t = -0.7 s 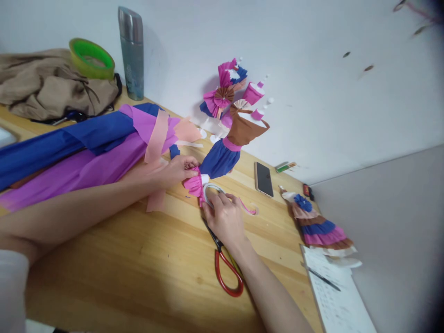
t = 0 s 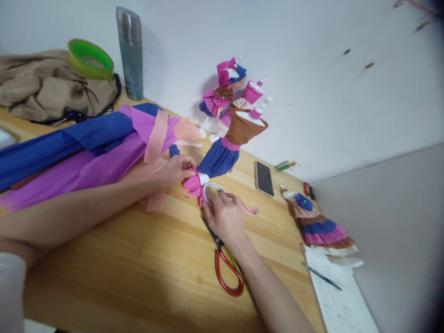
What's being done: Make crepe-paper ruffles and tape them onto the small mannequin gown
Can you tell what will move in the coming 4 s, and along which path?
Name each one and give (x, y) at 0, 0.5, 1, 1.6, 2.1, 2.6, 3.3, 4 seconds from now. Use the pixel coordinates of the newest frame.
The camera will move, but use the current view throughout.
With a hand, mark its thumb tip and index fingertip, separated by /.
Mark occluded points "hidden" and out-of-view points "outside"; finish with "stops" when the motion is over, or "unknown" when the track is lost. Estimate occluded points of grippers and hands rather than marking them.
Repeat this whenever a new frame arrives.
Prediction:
pink crepe-paper ruffle: (194, 185) (194, 185) (195, 186) (206, 181) stops
thin white tape roll: (213, 192) (213, 192) (214, 192) (225, 188) (224, 187) (226, 186) stops
left hand: (194, 173)/(194, 173) (195, 173)/(195, 173) (193, 173)/(193, 174) (197, 167)/(194, 167) (198, 166)/(195, 165) (198, 166)/(194, 164) (200, 164)/(197, 163) (202, 163)/(201, 161)
right hand: (204, 200)/(206, 198) (204, 200)/(206, 198) (206, 199)/(207, 196) (222, 189)/(222, 195) (221, 190)/(222, 195) (223, 187)/(224, 192) stops

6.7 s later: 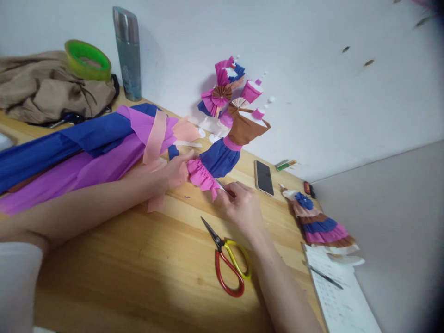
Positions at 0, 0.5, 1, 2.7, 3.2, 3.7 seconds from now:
thin white tape roll: (223, 188) (218, 190) (214, 192) (223, 187) (225, 182) (224, 179)
right hand: (219, 189)/(221, 194) (212, 192)/(213, 196) (208, 193)/(209, 197) (216, 185)/(218, 190) (219, 180)/(222, 184) (219, 176)/(221, 181)

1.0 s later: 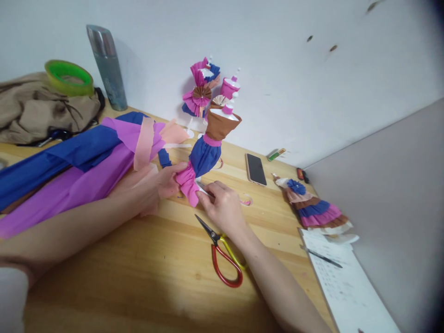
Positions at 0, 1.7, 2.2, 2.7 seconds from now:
pink crepe-paper ruffle: (187, 182) (191, 177) stops
thin white tape roll: (204, 190) (213, 183) (215, 179) (214, 176)
right hand: (199, 191)/(201, 194) (206, 182)/(208, 187) (209, 177)/(213, 181) (208, 174)/(212, 178)

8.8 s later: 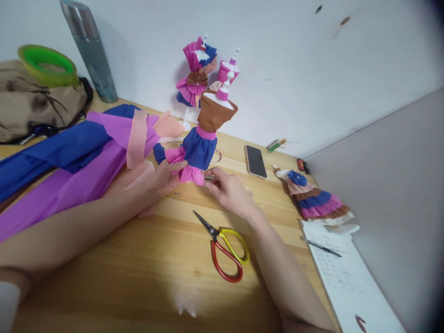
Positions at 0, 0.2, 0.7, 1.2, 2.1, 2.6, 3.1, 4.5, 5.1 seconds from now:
pink crepe-paper ruffle: (185, 167) (186, 167) (185, 168) (186, 168) (183, 165) (183, 164) (183, 164) (177, 157) (177, 158)
scissors with red and yellow handles: (221, 244) (221, 244) (221, 244) (221, 244) (221, 244) (221, 244) (221, 244) (217, 243) (232, 192)
left hand: (185, 152)/(193, 153) (189, 158)/(189, 159) (190, 161)/(188, 163) (192, 164)/(189, 160) (190, 162)/(186, 156) (191, 159)/(186, 155) (191, 160)/(182, 156) (187, 159)/(178, 153) (188, 158)/(180, 152)
right hand: (206, 182)/(204, 179) (201, 185)/(201, 184) (202, 185)/(202, 179) (208, 184)/(200, 173) (206, 186)/(208, 178) (213, 184)/(212, 185) (213, 185)/(203, 180) (230, 257)/(213, 224) (232, 198)/(223, 189)

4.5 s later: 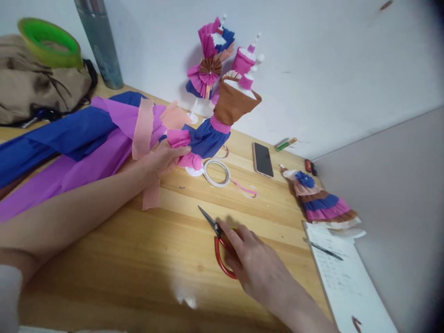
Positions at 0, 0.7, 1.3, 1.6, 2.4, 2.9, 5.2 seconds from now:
scissors with red and yellow handles: (221, 240) (241, 190) (234, 179) (235, 176) (237, 172) (238, 173) (223, 219)
right hand: (233, 253)/(217, 220) (239, 195)/(230, 185) (234, 180)/(233, 185) (234, 178)/(238, 183) (240, 172)/(240, 175) (233, 173)/(229, 171) (198, 172)/(199, 179)

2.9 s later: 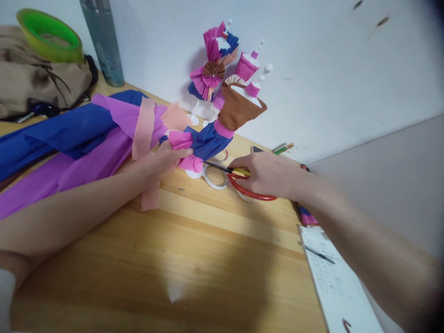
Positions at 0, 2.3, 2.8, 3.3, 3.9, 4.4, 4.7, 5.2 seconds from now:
pink crepe-paper ruffle: (185, 152) (187, 157) (188, 156) (190, 159) (188, 158) (189, 157) (190, 159) (190, 162)
scissors with red and yellow handles: (239, 177) (222, 222) stops
right hand: (234, 177)/(229, 174) (199, 174)/(200, 181) (201, 172)/(202, 180) (201, 167)/(210, 169) (210, 161)/(217, 168) (209, 163)/(216, 168) (207, 162)/(216, 169) (203, 167)/(214, 170)

